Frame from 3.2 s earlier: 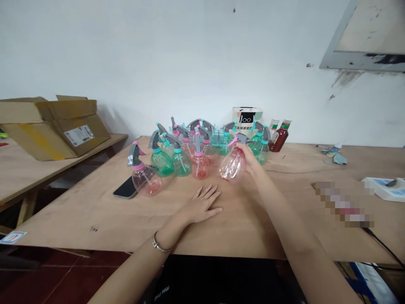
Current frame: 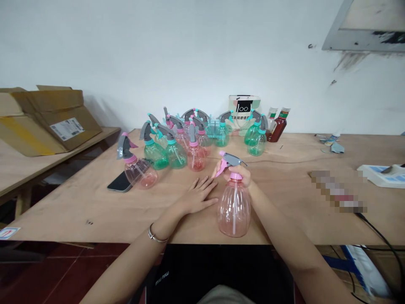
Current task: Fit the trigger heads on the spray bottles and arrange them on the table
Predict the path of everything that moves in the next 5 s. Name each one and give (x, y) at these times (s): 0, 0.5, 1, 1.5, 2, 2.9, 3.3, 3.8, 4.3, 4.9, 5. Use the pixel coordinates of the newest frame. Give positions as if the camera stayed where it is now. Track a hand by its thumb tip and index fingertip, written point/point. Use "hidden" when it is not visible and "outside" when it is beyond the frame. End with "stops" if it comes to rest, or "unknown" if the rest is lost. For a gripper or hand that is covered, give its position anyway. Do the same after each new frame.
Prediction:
pink spray bottle with pink collar: (234, 202) (257, 173) (271, 155) (270, 151) stops
pink spray bottle with grey trigger head: (196, 153) (196, 153) (196, 153) (196, 153) (196, 153) (218, 163) (231, 169) (231, 179) (229, 183) stops

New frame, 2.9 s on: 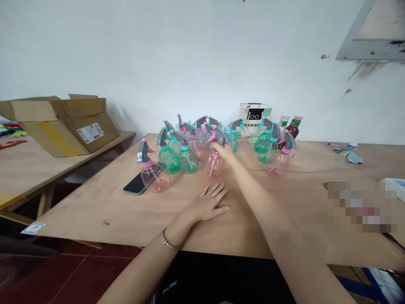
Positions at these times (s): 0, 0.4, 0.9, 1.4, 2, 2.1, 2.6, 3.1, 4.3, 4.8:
pink spray bottle with grey trigger head: (231, 171) (245, 177) (245, 187) (244, 191) (246, 191) (246, 192) (246, 193) (259, 181) (297, 175) (297, 175)

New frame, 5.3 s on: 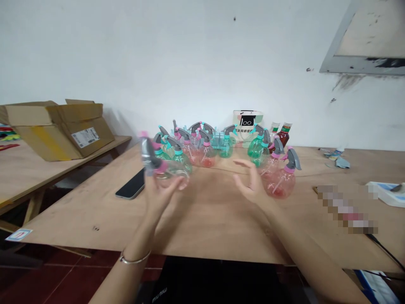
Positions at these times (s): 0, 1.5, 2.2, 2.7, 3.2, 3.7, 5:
pink spray bottle with pink collar: (165, 169) (240, 208) (232, 206) (227, 208) (225, 203) hidden (302, 198)
left hand: (182, 176)/(166, 165) (215, 190)/(211, 178) stops
right hand: (235, 178)/(237, 161) (238, 166)/(232, 169) (232, 170)/(226, 172) (226, 175)/(220, 177) (225, 174)/(218, 172) unknown

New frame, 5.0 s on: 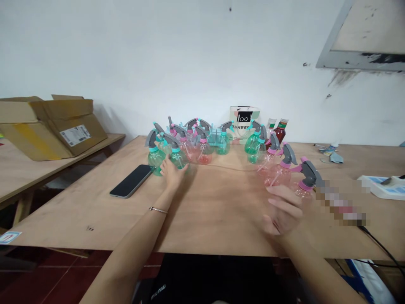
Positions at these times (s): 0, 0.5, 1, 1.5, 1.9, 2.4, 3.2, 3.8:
green spray bottle with grey trigger head: (178, 157) (223, 180) (233, 184) (231, 195) (231, 200) (229, 200) (229, 201) (241, 184)
left hand: (188, 165)/(170, 153) (229, 194)/(221, 169) (213, 187)/(210, 177) stops
right hand: (259, 209)/(264, 197) (218, 166)/(218, 156) (236, 159)/(231, 152) (237, 169)/(231, 164) (233, 171)/(224, 167) (232, 174)/(225, 170) (233, 176)/(227, 172) (242, 161)/(236, 156)

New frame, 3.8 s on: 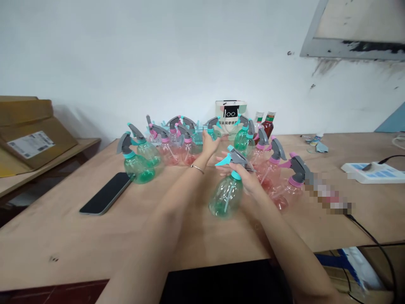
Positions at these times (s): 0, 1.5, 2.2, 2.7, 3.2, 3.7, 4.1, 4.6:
green spray bottle with grey trigger head: (227, 190) (228, 133) (222, 137) stops
green spray bottle with teal collar: (213, 133) (198, 155) (198, 167) (214, 179) (213, 223) (206, 236) stops
left hand: (217, 139)/(205, 129) (208, 159)/(205, 160) (211, 167)/(206, 159) (194, 173)/(199, 172) (211, 197)/(211, 180) stops
right hand: (228, 163)/(221, 156) (224, 125)/(234, 123) (199, 165)/(211, 148) (228, 153)/(224, 149) (223, 171)/(217, 171) (217, 179)/(212, 178) (217, 180)/(211, 178) (215, 182)/(208, 179)

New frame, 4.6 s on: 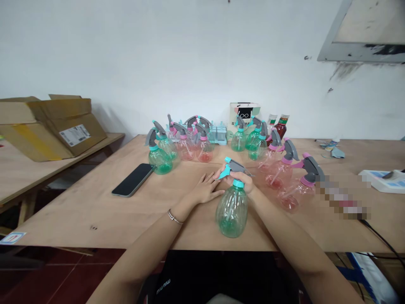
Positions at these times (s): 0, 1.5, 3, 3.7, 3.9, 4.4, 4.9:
green spray bottle with teal collar: (232, 205) (240, 147) (237, 144) stops
pink spray bottle with grey trigger head: (204, 147) (204, 147) (225, 156) (231, 192) (228, 195) stops
right hand: (230, 174)/(223, 172) (232, 152)/(251, 145) (223, 130)/(222, 141) (230, 164)/(224, 164) (227, 167)/(222, 167) stops

